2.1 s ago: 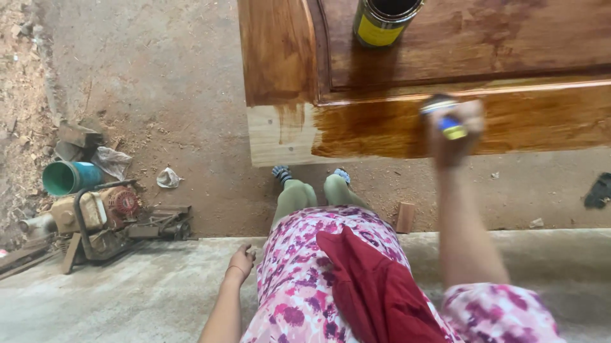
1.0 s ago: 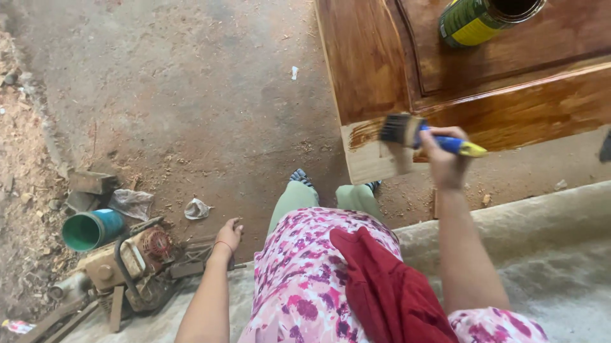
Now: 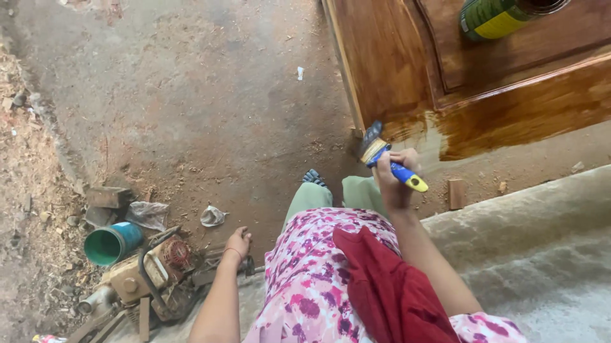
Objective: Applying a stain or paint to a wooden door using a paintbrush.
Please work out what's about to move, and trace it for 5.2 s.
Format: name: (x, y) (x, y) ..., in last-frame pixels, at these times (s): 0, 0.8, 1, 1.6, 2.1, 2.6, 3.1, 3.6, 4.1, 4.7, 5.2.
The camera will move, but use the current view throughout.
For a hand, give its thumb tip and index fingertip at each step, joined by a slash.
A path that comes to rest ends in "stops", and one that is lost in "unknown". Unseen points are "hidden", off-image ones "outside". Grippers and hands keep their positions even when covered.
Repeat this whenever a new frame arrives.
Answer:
blue and yellow paintbrush: (385, 158) (436, 140) (464, 146) (481, 161) (463, 181) (376, 190) (452, 154) (480, 139) (414, 136) (406, 130) (445, 151)
left hand: (251, 234)/(249, 227) (254, 227)/(252, 219) (253, 225)/(251, 217) (256, 221)/(255, 215) (259, 224)/(256, 216) (261, 230)/(258, 223) (256, 228)/(254, 221) (263, 215)/(262, 208) (262, 216)/(260, 210) (260, 222)/(259, 216) (259, 222)/(259, 216)
right hand: (390, 150)/(394, 163) (445, 133)/(450, 140) (464, 139)/(472, 146) (475, 155)/(479, 161) (466, 172)/(475, 183) (381, 221)/(384, 221) (439, 156)/(442, 155) (462, 138)/(465, 141) (402, 137)/(404, 141) (393, 134)/(394, 137) (432, 150)/(435, 154)

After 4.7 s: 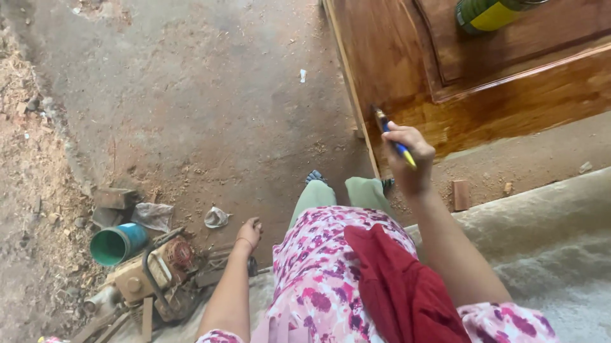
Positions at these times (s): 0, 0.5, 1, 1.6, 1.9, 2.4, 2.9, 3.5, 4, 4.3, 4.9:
blue and yellow paintbrush: (390, 135) (432, 156) (406, 178) (418, 202) (418, 200) (429, 203) (458, 190) (520, 148) (458, 161) (430, 164) (588, 115)
left hand: (259, 224)/(259, 218) (259, 225)/(259, 218) (261, 218)/(260, 211) (260, 225)/(260, 219) (263, 220)/(263, 214) (260, 223)/(260, 217) (264, 221)/(262, 215) (274, 230)/(274, 222) (288, 234)/(285, 227) (288, 236)/(286, 229) (291, 233)/(289, 225)
right hand: (378, 139)/(378, 143) (418, 154)/(422, 158) (395, 174)/(398, 177) (415, 205)/(420, 205) (417, 200)/(422, 200) (426, 198)/(436, 206) (458, 181)/(466, 192) (533, 142)/(536, 149) (454, 153)/(458, 161) (428, 158)/(435, 166) (605, 110)/outside

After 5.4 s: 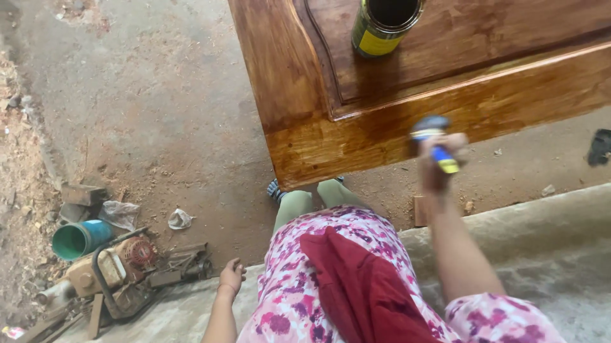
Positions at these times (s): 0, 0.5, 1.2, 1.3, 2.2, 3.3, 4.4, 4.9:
blue and yellow paintbrush: (434, 146) (319, 165) (277, 200) (262, 207) (248, 218) (338, 246) (341, 224) (321, 234)
left hand: (240, 265)/(239, 256) (234, 255)/(234, 248) (210, 275)/(211, 268) (206, 274)/(207, 266) (190, 264)/(194, 255) (176, 250)/(182, 242) (170, 250)/(177, 241) (174, 245)/(180, 237)
right hand: (438, 131)/(440, 137) (318, 163)/(321, 166) (274, 205)/(265, 200) (258, 212)/(252, 208) (245, 218)/(241, 214) (345, 242)/(343, 243) (357, 218)/(358, 221) (331, 228)/(330, 234)

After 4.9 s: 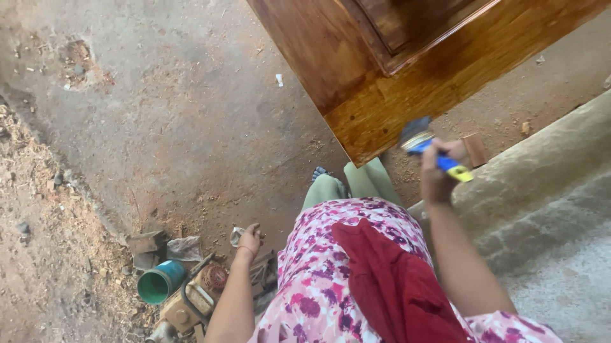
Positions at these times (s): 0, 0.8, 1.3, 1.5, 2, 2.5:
blue and yellow paintbrush: (430, 151) (419, 167) (396, 176) (420, 151) (403, 149) (412, 133)
right hand: (440, 141)/(443, 146) (417, 159)/(419, 161) (397, 167)/(398, 167) (425, 143)/(427, 145) (398, 138)/(403, 141) (412, 122)/(416, 128)

